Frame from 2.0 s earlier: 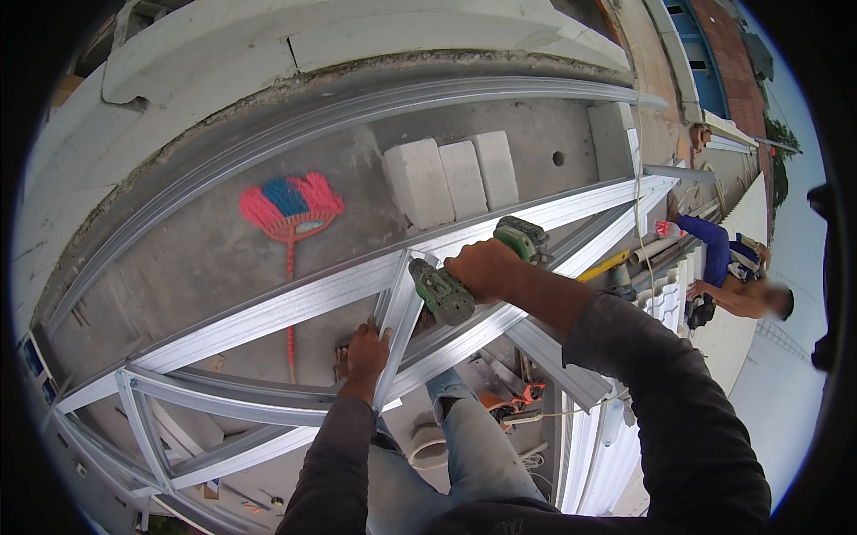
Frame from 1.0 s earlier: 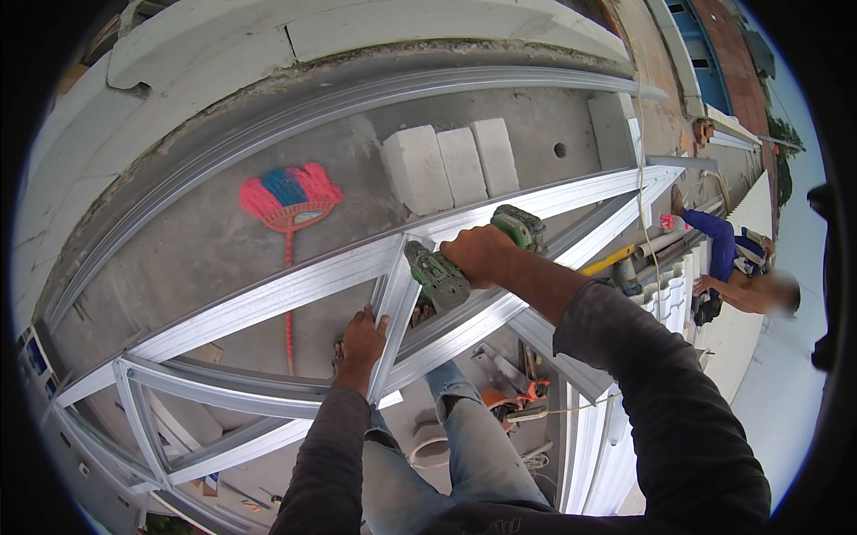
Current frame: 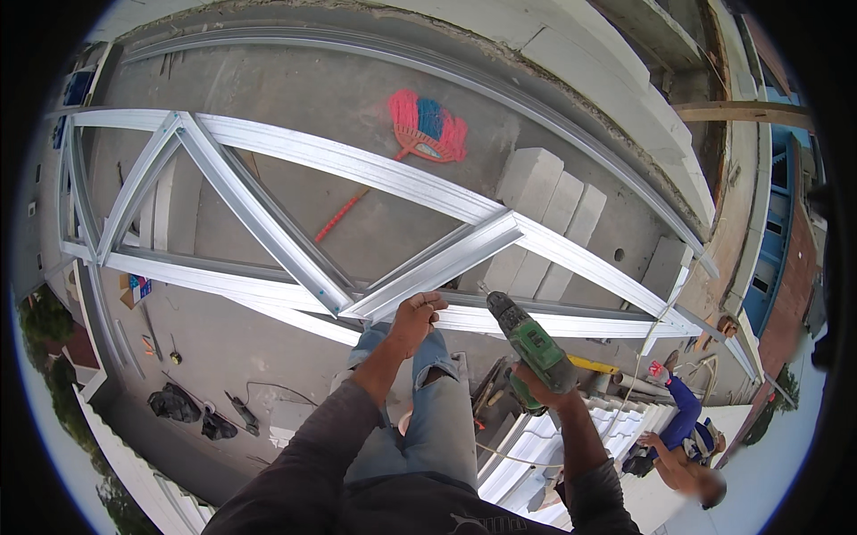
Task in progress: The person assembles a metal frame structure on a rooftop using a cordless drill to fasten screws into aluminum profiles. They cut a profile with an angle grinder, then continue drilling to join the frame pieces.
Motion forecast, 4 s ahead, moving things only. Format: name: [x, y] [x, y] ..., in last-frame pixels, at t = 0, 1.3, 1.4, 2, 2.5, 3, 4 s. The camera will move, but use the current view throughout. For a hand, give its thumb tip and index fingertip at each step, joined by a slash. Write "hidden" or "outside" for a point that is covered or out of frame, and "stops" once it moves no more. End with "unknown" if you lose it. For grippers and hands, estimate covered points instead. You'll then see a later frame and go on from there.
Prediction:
green and black cordless drill: [533, 345] [416, 456] [423, 448] [529, 280] [516, 301] [425, 348] [381, 325]
left hand: [432, 305]/[437, 297] [359, 380]/[376, 385] [365, 369]/[386, 377] [545, 279]/[535, 304] [472, 294]/[487, 315] [403, 312]/[398, 311] [368, 326]/[393, 326]
right hand: [515, 372]/[519, 360] [431, 461]/[417, 434] [430, 458]/[425, 428] [529, 310]/[540, 294] [519, 321]/[522, 294] [438, 359]/[423, 332] [402, 334]/[392, 315]

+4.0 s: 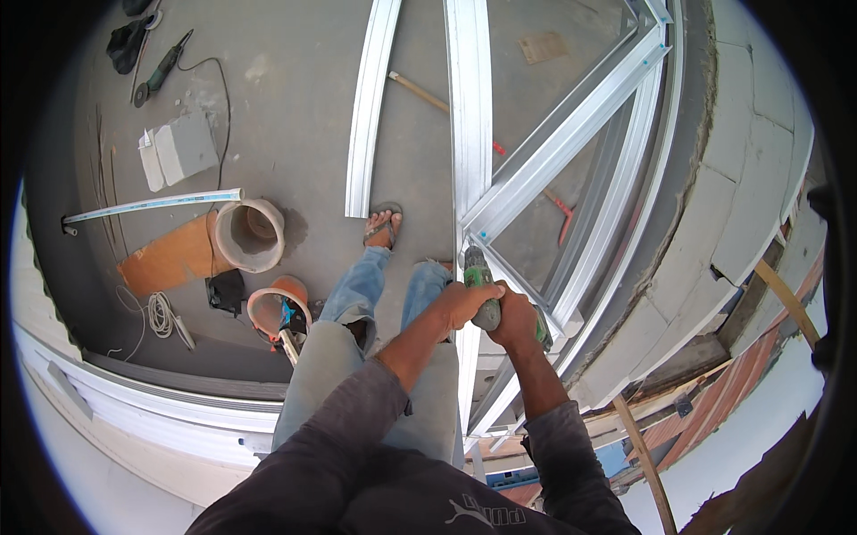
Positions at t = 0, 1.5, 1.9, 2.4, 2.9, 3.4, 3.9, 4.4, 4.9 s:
green and black cordless drill: [482, 289] [480, 286] [488, 275] [497, 361] [464, 399] [458, 410] [498, 303] [496, 306] [489, 322]
left hand: [498, 291]/[488, 304] [486, 281]/[489, 284] [489, 257]/[490, 266] [418, 305]/[424, 297] [413, 312]/[424, 305] [429, 323]/[441, 320] [507, 286]/[503, 290] [502, 288]/[500, 291] [466, 278]/[479, 282]
right hand: [481, 314]/[494, 296] [494, 308]/[499, 287] [500, 286]/[504, 269] [488, 385]/[493, 360] [453, 416]/[457, 389] [465, 415]/[470, 391] [487, 323]/[490, 312] [489, 327]/[493, 306] [486, 345]/[493, 315]

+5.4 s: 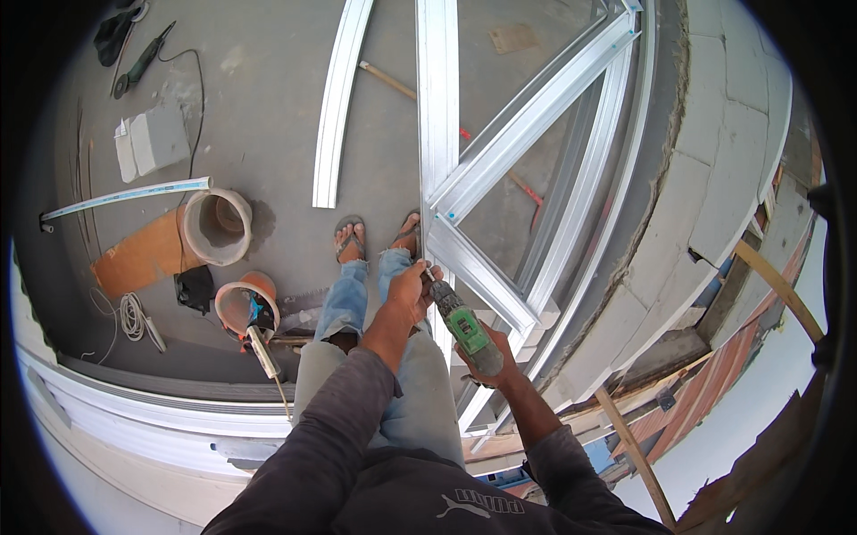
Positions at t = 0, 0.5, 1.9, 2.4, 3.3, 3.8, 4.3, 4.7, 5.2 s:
green and black cordless drill: [467, 332] [468, 302] [466, 262] [471, 270] [472, 276] [470, 273] [471, 286] [488, 287] [477, 285]
left hand: [420, 261]/[428, 264] [405, 257]/[415, 263] [430, 236]/[431, 237] [440, 248]/[420, 249] [441, 253]/[426, 256] [441, 254]/[425, 255] [443, 253]/[425, 254] [443, 253]/[426, 253] [454, 257]/[435, 263]
right hand: [457, 347]/[461, 327] [456, 321]/[467, 300] [451, 283]/[459, 274] [457, 292]/[464, 283] [456, 294]/[478, 287] [460, 295]/[481, 282] [469, 311]/[479, 277] [476, 313]/[483, 296] [469, 307]/[480, 290]

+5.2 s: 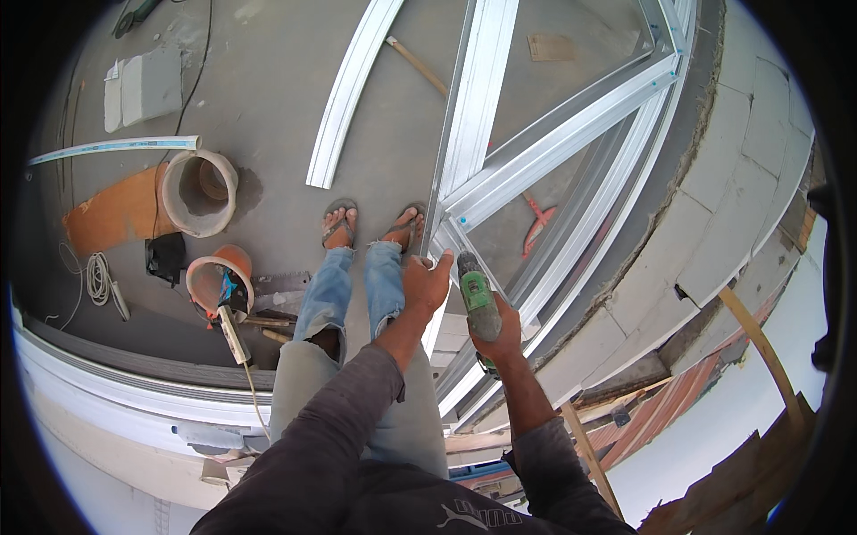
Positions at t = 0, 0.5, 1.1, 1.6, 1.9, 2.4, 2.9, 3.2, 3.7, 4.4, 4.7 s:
green and black cordless drill: [478, 297] [478, 295] [480, 291] [473, 289] [483, 282] [474, 295] [470, 353] [458, 377] [467, 297] [460, 302] [457, 298]
left hand: [457, 264]/[434, 266] [485, 276]/[479, 279] [479, 265]/[477, 265] [474, 268]/[473, 269] [479, 254]/[482, 257] [399, 281]/[400, 284] [404, 282]/[407, 287] [417, 292]/[415, 300] [481, 279]/[476, 283] [467, 284]/[467, 282] [464, 281]/[464, 279]
right hand: [467, 319]/[480, 303] [469, 320]/[483, 301] [476, 309]/[487, 292] [473, 313]/[484, 291] [489, 302]/[495, 280] [476, 317]/[481, 298] [456, 383]/[457, 362] [470, 381]/[469, 359] [463, 323]/[468, 296] [458, 321]/[464, 292] [457, 319]/[461, 286]

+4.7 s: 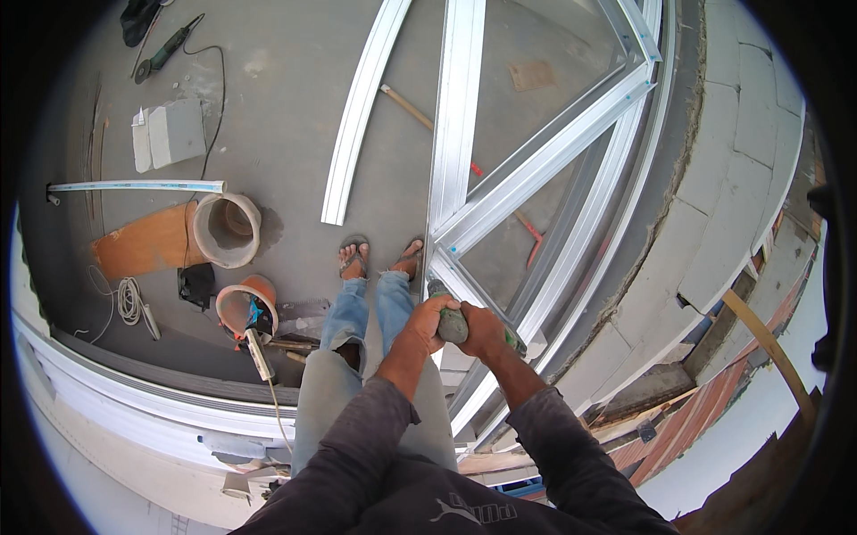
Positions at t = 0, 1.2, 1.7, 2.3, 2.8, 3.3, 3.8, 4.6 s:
green and black cordless drill: [451, 318] [443, 311] [500, 356] [446, 269] outside outside hidden hidden
left hand: [455, 303]/[455, 302] [304, 353]/[287, 344] [281, 396]/[289, 399] [145, 185]/[145, 182] unknown
right hand: [453, 337]/[457, 308] [450, 333]/[458, 318] [492, 382]/[499, 365] [409, 299]/[429, 290] outside unknown

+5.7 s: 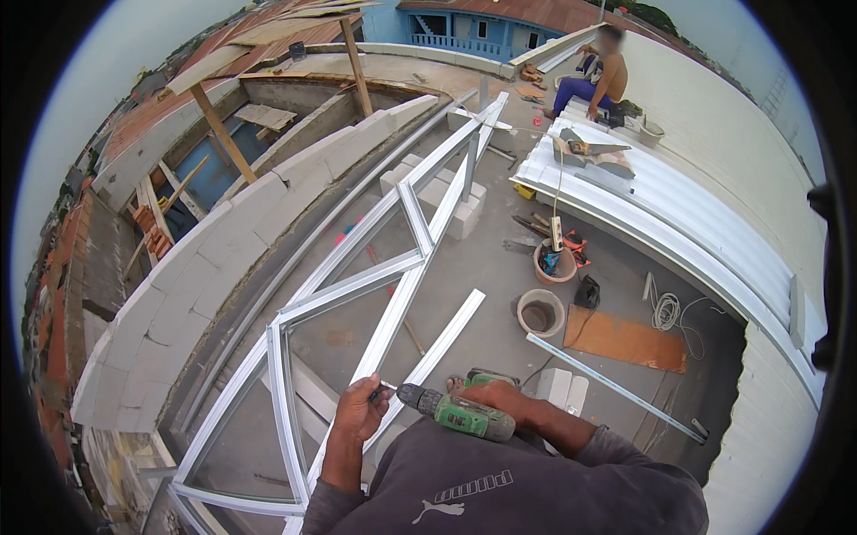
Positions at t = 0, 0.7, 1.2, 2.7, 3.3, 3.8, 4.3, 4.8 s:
green and black cordless drill: [462, 415] [472, 274] [443, 255] [437, 260] [437, 260] [430, 261] [440, 241] [429, 198]
handful of blue-headed screws: [376, 395] hidden hidden hidden hidden hidden hidden [391, 217]
left hand: [373, 376]/[376, 383] [441, 261]/[453, 280] [441, 243]/[447, 257] [432, 255]/[438, 263] [431, 254]/[438, 262] [426, 254]/[433, 261] [408, 262]/[412, 268] [387, 217]/[389, 216]
right hand: [467, 420]/[451, 401] [473, 285]/[476, 269] [454, 258]/[453, 256] [445, 252]/[444, 255] [444, 253]/[443, 256] [439, 254]/[440, 258] [450, 239]/[446, 239] [431, 199]/[426, 199]

